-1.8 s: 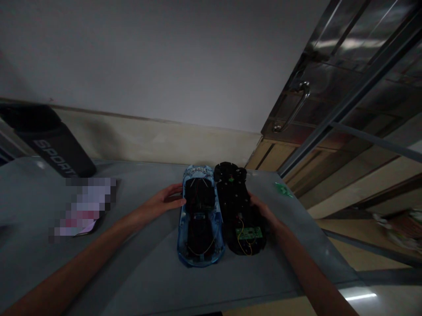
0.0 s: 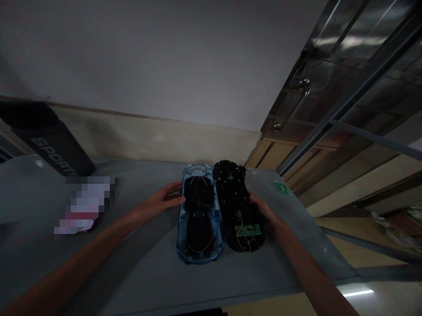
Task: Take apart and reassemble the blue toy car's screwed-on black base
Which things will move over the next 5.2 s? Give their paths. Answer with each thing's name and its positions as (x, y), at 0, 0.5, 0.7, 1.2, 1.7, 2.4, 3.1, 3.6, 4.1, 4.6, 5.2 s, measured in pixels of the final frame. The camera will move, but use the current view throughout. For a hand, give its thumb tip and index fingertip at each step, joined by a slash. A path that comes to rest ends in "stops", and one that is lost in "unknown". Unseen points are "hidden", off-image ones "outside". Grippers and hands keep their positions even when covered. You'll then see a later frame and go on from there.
black toy car base: (237, 205) (237, 206) (237, 205) (237, 206) (237, 206) (237, 207) (237, 207) (247, 204) (255, 198) (259, 195) (214, 209)
right hand: (244, 201)/(237, 193) (243, 201)/(236, 193) (244, 202)/(236, 193) (244, 201)/(236, 191) (244, 201)/(235, 192) (245, 203)/(238, 194) (244, 203)/(236, 195) (252, 194)/(254, 201) (264, 182)/(244, 185) (270, 180)/(247, 178) (202, 182)/(209, 164)

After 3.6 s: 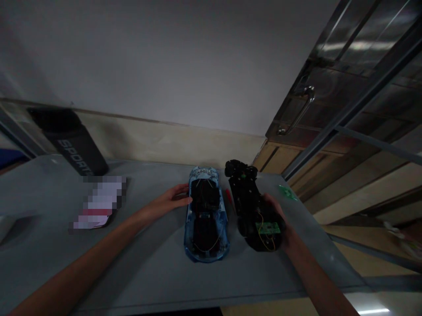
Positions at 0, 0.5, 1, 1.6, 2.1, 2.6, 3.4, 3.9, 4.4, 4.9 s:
black toy car base: (253, 206) (261, 200) (264, 197) (221, 208) (208, 215) stops
blue toy car body shell: (206, 214) (206, 213) (206, 214) (202, 214) (197, 216) (198, 217) (197, 215) hidden hidden hidden
right hand: (257, 197)/(260, 204) (269, 185)/(250, 187) (275, 183)/(252, 181) (210, 183)/(216, 166) (193, 198)/(213, 179) (194, 198)/(212, 181) (232, 186)/(230, 187) (227, 193)/(224, 194) (229, 208)/(229, 212) (231, 212)/(229, 217)

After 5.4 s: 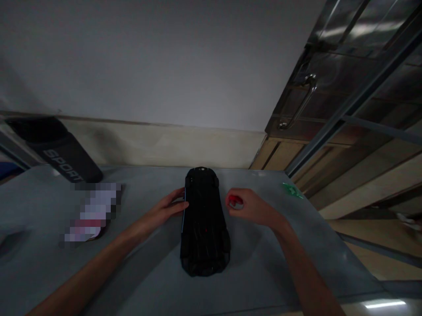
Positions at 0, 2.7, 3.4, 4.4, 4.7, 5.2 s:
small red-handled screwdriver: (232, 200) (248, 201) (239, 204) (237, 197) (221, 192) (194, 195)
right hand: (232, 210)/(229, 211) (244, 205)/(244, 208) (240, 207)/(240, 211) (232, 199)/(234, 206) (213, 195)/(219, 202) (186, 200)/(190, 205)

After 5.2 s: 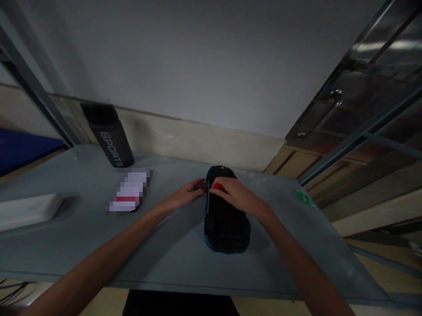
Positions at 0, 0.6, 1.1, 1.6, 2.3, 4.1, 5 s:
small red-handled screwdriver: (217, 186) (213, 188) (215, 186) (253, 180) (249, 187) stops
right hand: (210, 189)/(213, 195) (207, 193)/(211, 196) (208, 187)/(210, 195) (259, 163)/(248, 174) (250, 173)/(249, 187) (247, 181)/(240, 178) (244, 182)/(238, 178)

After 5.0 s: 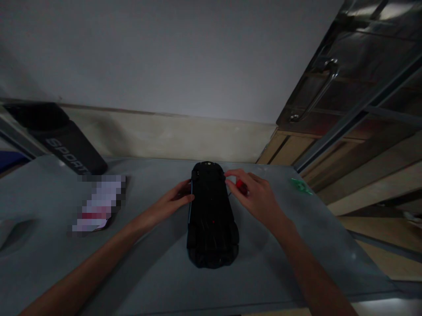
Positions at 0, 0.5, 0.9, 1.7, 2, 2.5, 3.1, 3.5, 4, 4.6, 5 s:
small red-handled screwdriver: (239, 185) (237, 182) (240, 180) (239, 183) (237, 182) (236, 182) (239, 181) (242, 180) (215, 193) (191, 184) (196, 184)
left hand: (195, 196)/(198, 179) (195, 196)/(196, 180) (195, 195)/(197, 180) (195, 196)/(197, 179) (195, 196)/(196, 179) (195, 196)/(196, 180) (195, 202)/(199, 179) (195, 205)/(198, 181) stops
right hand: (229, 181)/(223, 176) (228, 179)/(224, 173) (231, 179)/(226, 176) (229, 180)/(225, 175) (231, 182)/(222, 172) (231, 184)/(221, 174) (232, 182)/(225, 176) (236, 173)/(236, 179) (210, 191)/(209, 198) (193, 183)/(191, 187) (191, 183)/(191, 185)

